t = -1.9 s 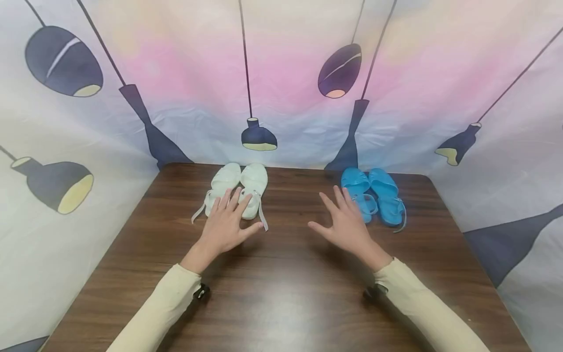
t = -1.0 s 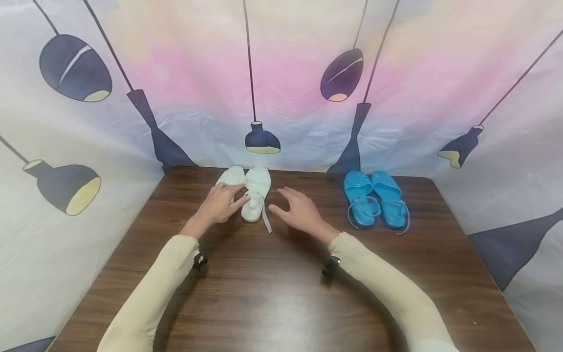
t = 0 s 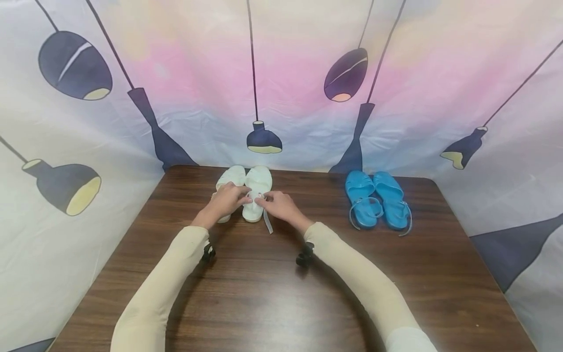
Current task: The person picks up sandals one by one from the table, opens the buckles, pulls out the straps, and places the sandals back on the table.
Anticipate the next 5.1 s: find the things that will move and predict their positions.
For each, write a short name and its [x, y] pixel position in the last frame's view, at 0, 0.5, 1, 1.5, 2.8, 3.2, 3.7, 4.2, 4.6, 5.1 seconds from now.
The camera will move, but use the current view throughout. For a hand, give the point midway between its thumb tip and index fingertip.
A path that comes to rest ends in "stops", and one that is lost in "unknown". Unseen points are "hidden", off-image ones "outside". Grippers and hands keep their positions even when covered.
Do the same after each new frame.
white sandal: [256, 193] [256, 193] [260, 195] [275, 195] [315, 230] [315, 234] stops
left hand: [244, 196] [245, 197] [249, 193] [263, 194] [305, 233] [305, 239] [302, 244] [307, 241] [315, 243] [316, 248]
right hand: [252, 197] [251, 199] [258, 197] [273, 199] [317, 237] [317, 244] [317, 251] stops

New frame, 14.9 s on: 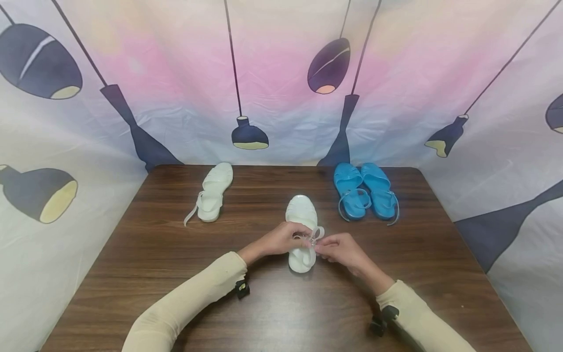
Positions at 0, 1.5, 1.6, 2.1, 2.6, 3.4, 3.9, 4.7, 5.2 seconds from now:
left hand: [306, 242] [305, 242] [305, 242] [305, 243] [305, 243] [305, 243] [305, 243] [301, 240] [295, 238]
right hand: [308, 248] [307, 247] [308, 247] [308, 244] [311, 240] [318, 233] [325, 242] [327, 253] [313, 237]

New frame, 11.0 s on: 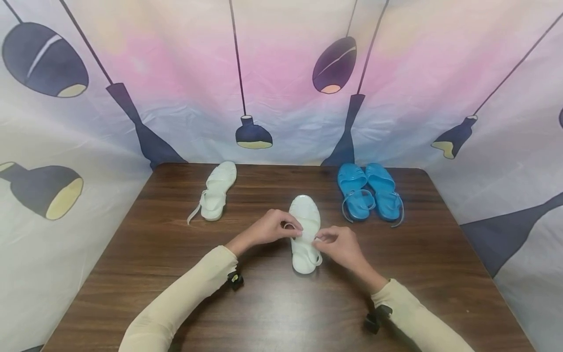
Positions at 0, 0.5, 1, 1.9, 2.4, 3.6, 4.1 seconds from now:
left hand: [295, 234] [306, 240] [303, 238] [304, 238] [301, 239] [302, 225] [306, 221]

